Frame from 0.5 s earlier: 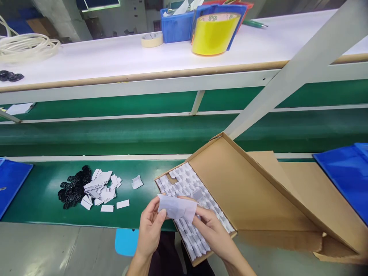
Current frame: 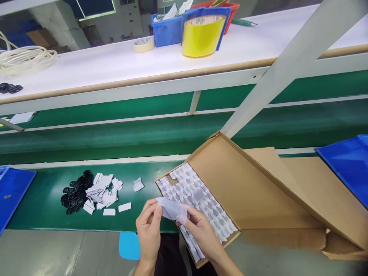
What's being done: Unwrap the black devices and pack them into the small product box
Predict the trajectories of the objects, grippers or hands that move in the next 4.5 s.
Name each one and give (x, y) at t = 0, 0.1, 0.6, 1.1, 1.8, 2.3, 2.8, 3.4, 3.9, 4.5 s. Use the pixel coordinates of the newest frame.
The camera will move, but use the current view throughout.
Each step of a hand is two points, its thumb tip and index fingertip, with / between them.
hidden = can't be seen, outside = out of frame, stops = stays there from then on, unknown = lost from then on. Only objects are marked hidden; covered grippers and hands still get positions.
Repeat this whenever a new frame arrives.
black power adapter: (179, 214) (182, 215) (197, 213) (203, 216) (201, 211) (193, 211) (193, 211) (191, 212) stops
translucent white sleeve: (173, 210) (173, 211) (153, 208) (155, 206) (163, 202) stops
left hand: (160, 206)/(166, 206) (160, 204)/(165, 206) (138, 195)/(138, 198) (140, 193)/(139, 198) (147, 199)/(147, 200) (147, 197)/(147, 199) stops
right hand: (178, 214)/(171, 208) (178, 215)/(173, 209) (210, 212)/(199, 210) (217, 216)/(205, 215) (214, 212)/(202, 207) (205, 209)/(197, 214) (205, 210)/(197, 213) (203, 210)/(194, 214) (202, 210)/(194, 215) (201, 207)/(193, 213)

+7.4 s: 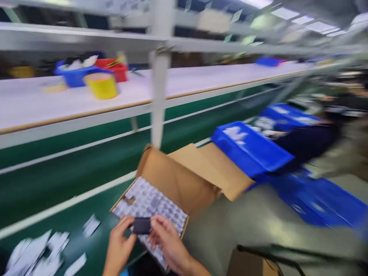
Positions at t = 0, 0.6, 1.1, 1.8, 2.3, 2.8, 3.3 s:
black power adapter: (141, 225) (141, 234) (139, 233) (134, 233) (132, 234) (131, 241) (145, 236)
translucent white sleeve: hidden (130, 224) (121, 224) (118, 229) (123, 215) (127, 219) (117, 220)
left hand: (138, 223)/(139, 222) (125, 232)/(131, 231) (128, 237)/(133, 235) (125, 244)/(129, 245) (116, 227)/(117, 213) (120, 233)/(124, 234) (113, 234)/(116, 237)
right hand: (149, 222)/(146, 228) (148, 234)/(148, 230) (143, 236)/(146, 233) (137, 232)/(139, 235) (139, 232)/(141, 232) (137, 239)/(139, 240) (149, 233)/(147, 225)

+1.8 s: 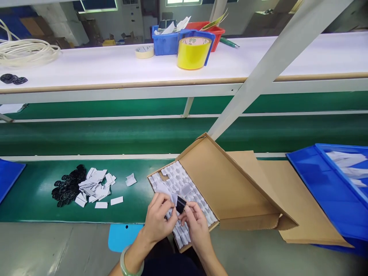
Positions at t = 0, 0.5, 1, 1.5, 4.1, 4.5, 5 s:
black power adapter: (180, 204) (179, 204) (177, 209) (196, 214) (183, 254) outside outside
translucent white sleeve: (167, 193) (174, 185) (174, 189) (166, 186) outside outside outside
left hand: (172, 208)/(175, 211) (168, 191)/(166, 180) (166, 197)/(169, 199) (160, 194)/(163, 198) outside/(186, 241) outside outside
right hand: (185, 205)/(183, 208) (189, 207)/(186, 208) (187, 212)/(183, 213) (204, 215)/(196, 205) outside outside outside

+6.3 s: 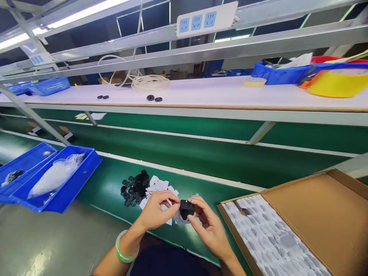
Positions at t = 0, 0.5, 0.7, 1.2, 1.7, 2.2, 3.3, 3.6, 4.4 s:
black power adapter: (187, 209) (197, 202) (199, 202) (197, 200) (198, 197) (190, 195) (191, 196) (192, 202) (186, 206)
translucent white sleeve: (182, 218) (193, 210) (193, 208) (193, 205) (193, 202) (182, 193) (183, 199) (185, 205) (186, 208)
left hand: (179, 206)/(182, 207) (185, 195)/(190, 195) (188, 197)/(194, 201) (189, 194)/(194, 198) (190, 192)/(193, 197) (184, 190)/(188, 195) (191, 199)/(191, 199) (190, 199)/(192, 202) (184, 201)/(189, 207)
right hand: (191, 213)/(189, 202) (200, 206)/(196, 197) (202, 206)/(198, 199) (201, 205)/(198, 197) (201, 202)/(199, 193) (196, 206)/(190, 197) (199, 202)/(197, 197) (203, 211)/(199, 207) (208, 217)/(203, 219)

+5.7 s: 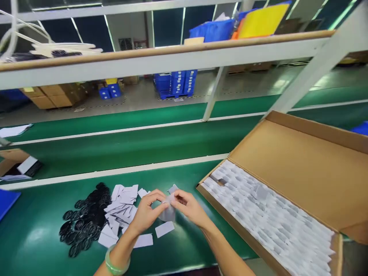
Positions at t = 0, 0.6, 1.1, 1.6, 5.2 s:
black power adapter: (168, 207) (170, 218) (172, 215) (173, 222) hidden
translucent white sleeve: (168, 209) (170, 217) (172, 214) (173, 222) hidden
white folded leaflet: (164, 228) (164, 228) (164, 228) (164, 228) (108, 159)
left hand: (171, 204)/(169, 208) (170, 221)/(171, 226) (170, 213)/(168, 210) (172, 215)/(172, 209) (109, 159)/(111, 159)
right hand: (171, 202)/(173, 204) (176, 220)/(176, 224) (177, 212)/(180, 215) (175, 216)/(176, 219) unknown

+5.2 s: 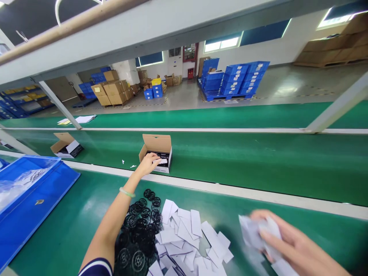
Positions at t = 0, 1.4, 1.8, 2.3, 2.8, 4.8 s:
black power adapter: hidden (177, 159) (186, 161) (212, 167) (212, 167) hidden
translucent white sleeve: hidden (176, 159) (185, 161) (212, 167) (212, 167) hidden
white folded leaflet: (162, 161) hidden hidden (201, 164) (201, 164) hidden
small translucent wrapped packet: (277, 260) (277, 260) (277, 260) (277, 260) (289, 266) hidden
black round plastic grille: hidden (136, 214) (130, 215) (186, 245) hidden hidden
left hand: (160, 160)/(161, 160) (139, 208)/(141, 210) (133, 212)/(136, 211) (201, 249)/(201, 255) (222, 257)/(227, 257) (127, 151)/(124, 150)

